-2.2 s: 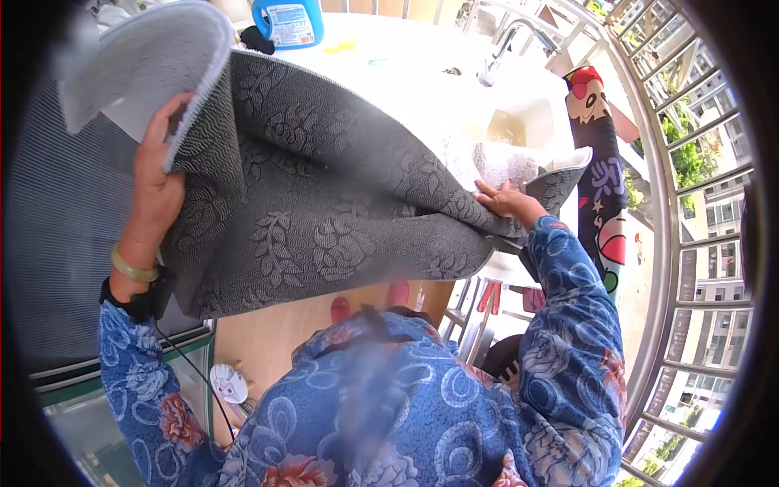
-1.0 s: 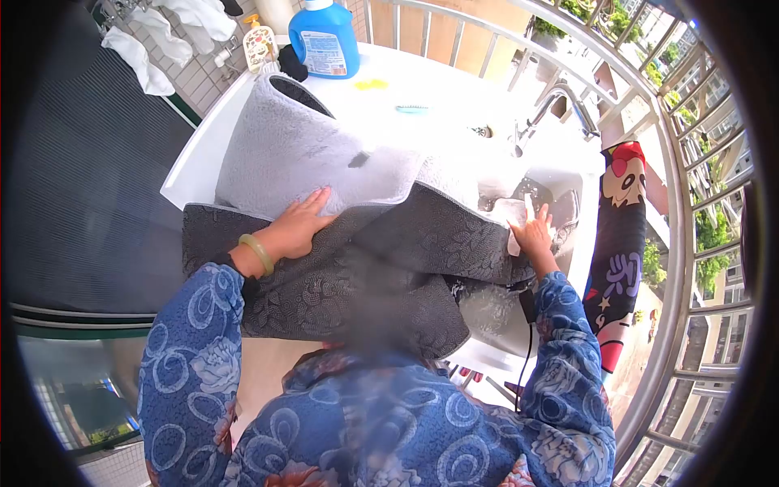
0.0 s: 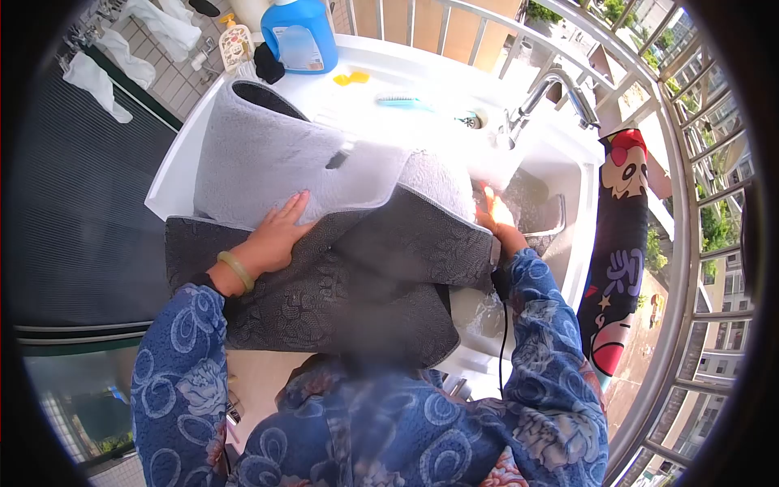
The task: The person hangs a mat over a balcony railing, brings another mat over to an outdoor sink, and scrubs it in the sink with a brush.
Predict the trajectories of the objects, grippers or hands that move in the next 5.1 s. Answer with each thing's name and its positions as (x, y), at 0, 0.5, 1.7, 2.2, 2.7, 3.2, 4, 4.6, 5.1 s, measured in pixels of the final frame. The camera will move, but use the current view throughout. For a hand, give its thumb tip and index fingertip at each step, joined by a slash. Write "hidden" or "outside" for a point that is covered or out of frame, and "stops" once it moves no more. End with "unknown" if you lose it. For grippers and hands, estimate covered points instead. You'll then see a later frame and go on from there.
gray plush mat with dark floral backing: (351, 225) (320, 226) (361, 225) (352, 229) (334, 234) (307, 237) (217, 221) (221, 241) (180, 342)
left hand: (286, 244)/(323, 219) (281, 244)/(316, 219) (291, 244)/(323, 220) (287, 243)/(321, 220) (288, 238)/(318, 214) (157, 194)/(153, 175) (80, 223)/(71, 197) (91, 265)/(89, 254) (88, 253)/(90, 249)
right hand: (477, 214)/(488, 196) (469, 220)/(471, 206) (499, 232)/(510, 219) (462, 288)/(472, 273) (427, 206)/(458, 157) (450, 224)/(467, 207) (448, 156)/(465, 116) (359, 103)/(362, 99) (441, 437)/(424, 438)

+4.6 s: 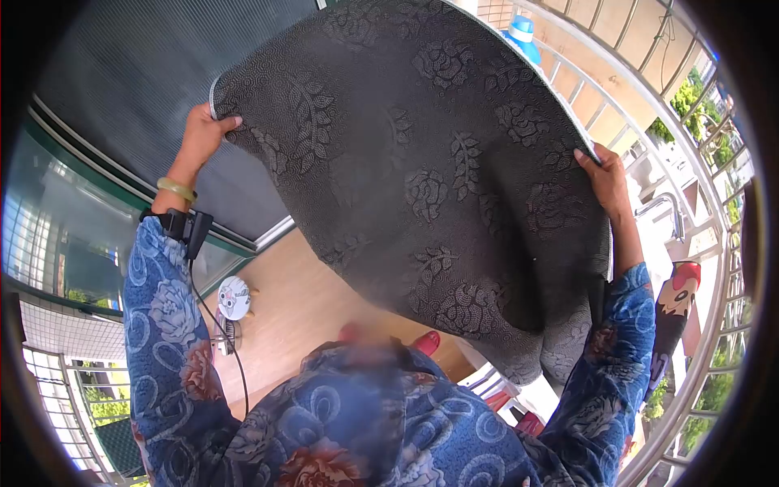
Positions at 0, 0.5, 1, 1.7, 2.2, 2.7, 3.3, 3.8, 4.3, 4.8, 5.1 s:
gray plush mat with dark floral backing: (438, 183) (354, 244) (358, 276) (357, 267) (367, 289) (405, 245) (546, 283) (521, 273) (560, 272) (533, 261) (531, 266)
left hand: (239, 120)/(243, 109) (229, 110)/(232, 108) (236, 170)/(246, 167) (245, 244)/(256, 238) (337, 308)/(339, 255) (334, 104)/(345, 92) (397, 33)/(407, 28) (368, 61)/(376, 56) (541, 240)/(576, 216) (542, 359)/(561, 333) (540, 367)/(543, 333)
right hand: (578, 153)/(576, 150) (558, 404)/(570, 390) (439, 363)/(442, 352) (430, 241)/(443, 222) (450, 308)/(444, 291) (495, 341)/(533, 313) (517, 403)/(555, 383) (543, 377)/(543, 362) (590, 349)/(592, 329) (564, 305)/(576, 291) (559, 308)/(572, 293)

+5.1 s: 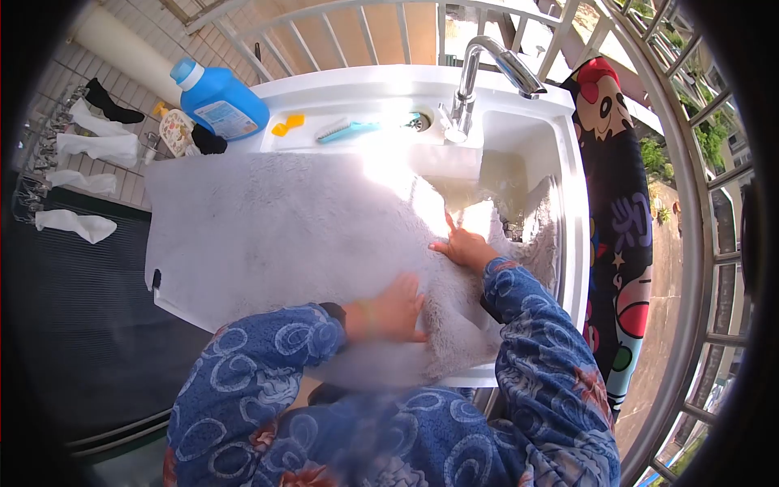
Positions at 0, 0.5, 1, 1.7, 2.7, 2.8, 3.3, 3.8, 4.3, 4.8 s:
left hand: (426, 337)/(421, 293) (431, 315)/(415, 300) (389, 255)/(375, 197) (391, 266)/(377, 195) stops
right hand: (434, 246)/(452, 211) (444, 223)/(447, 207) (438, 229)/(436, 198) (449, 219)/(454, 207) (463, 282)/(469, 251) (463, 320)/(471, 271) (435, 307)/(447, 268) (467, 226)/(485, 214) (459, 231)/(473, 216) (488, 240)/(492, 228)

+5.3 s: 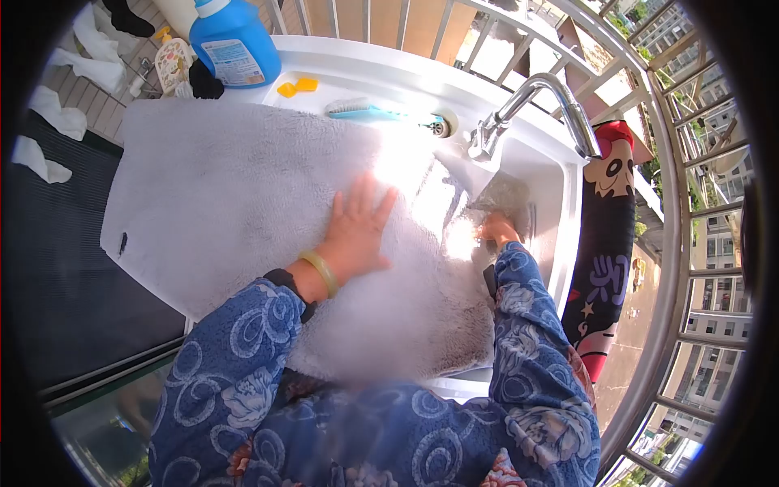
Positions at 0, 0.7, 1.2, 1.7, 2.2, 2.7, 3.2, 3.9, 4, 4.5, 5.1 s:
gray plush mat with dark floral backing: (319, 231) (321, 241) (320, 233) (319, 236) (322, 233) (322, 239) (325, 242) (330, 248) (330, 249) (323, 237) (319, 252)
right hand: (471, 230)/(483, 223) (455, 277)/(475, 262) (422, 289)/(445, 261) (461, 215)/(463, 205) (445, 190)/(448, 184) (472, 190)/(467, 194) (606, 312)/(603, 312) (599, 363)/(617, 355) (553, 350)/(579, 331) (445, 310)/(477, 294) (436, 314)/(452, 310)

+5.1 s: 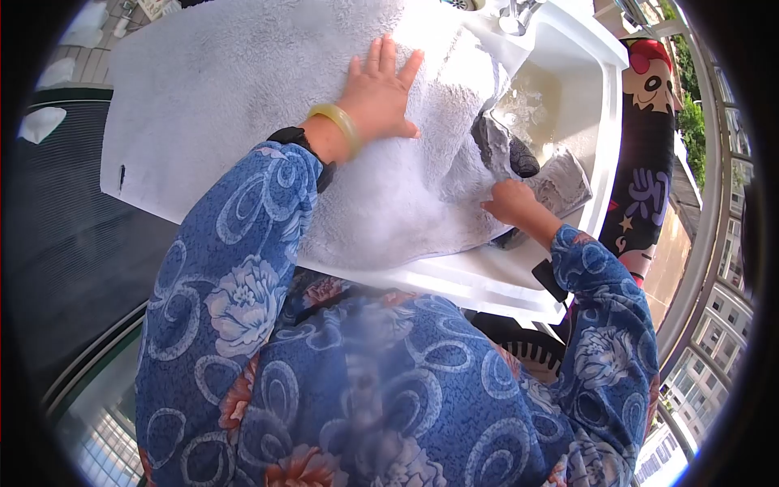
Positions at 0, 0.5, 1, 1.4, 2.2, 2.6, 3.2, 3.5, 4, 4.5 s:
gray plush mat with dark floral backing: (335, 134) (299, 110) (296, 110) (333, 111) (335, 113) (341, 114) (338, 115) (340, 112) (333, 107) (330, 114)
right hand: (471, 206)/(488, 203) (412, 213)/(418, 211) (463, 201)/(456, 157) (461, 180)/(442, 154) (543, 217)/(545, 172) (500, 140)/(518, 149) (515, 129)/(534, 117) (493, 130)/(538, 115) (492, 137)/(503, 127) (454, 171)/(463, 153)

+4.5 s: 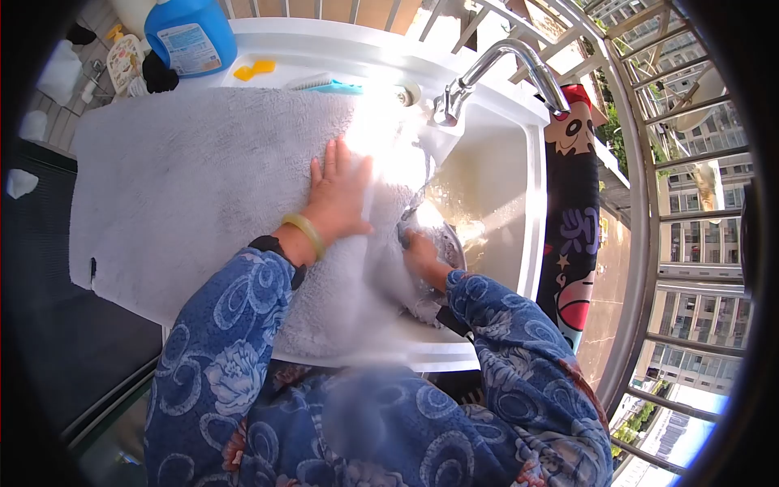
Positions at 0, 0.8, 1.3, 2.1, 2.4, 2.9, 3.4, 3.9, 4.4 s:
left hand: (366, 224)/(366, 157) (360, 226)/(361, 156) (352, 234)/(360, 159) (359, 231)/(366, 160) (354, 229)/(365, 161) (355, 226)/(364, 159) (361, 226)/(369, 159) unknown
right hand: (399, 253)/(404, 235) (428, 154)/(419, 157) (396, 201)/(392, 209) (416, 168)/(421, 167) (424, 235)/(442, 208) (426, 237)/(434, 220) (392, 275)/(387, 267) (427, 233)/(435, 209) (417, 297)/(423, 290)

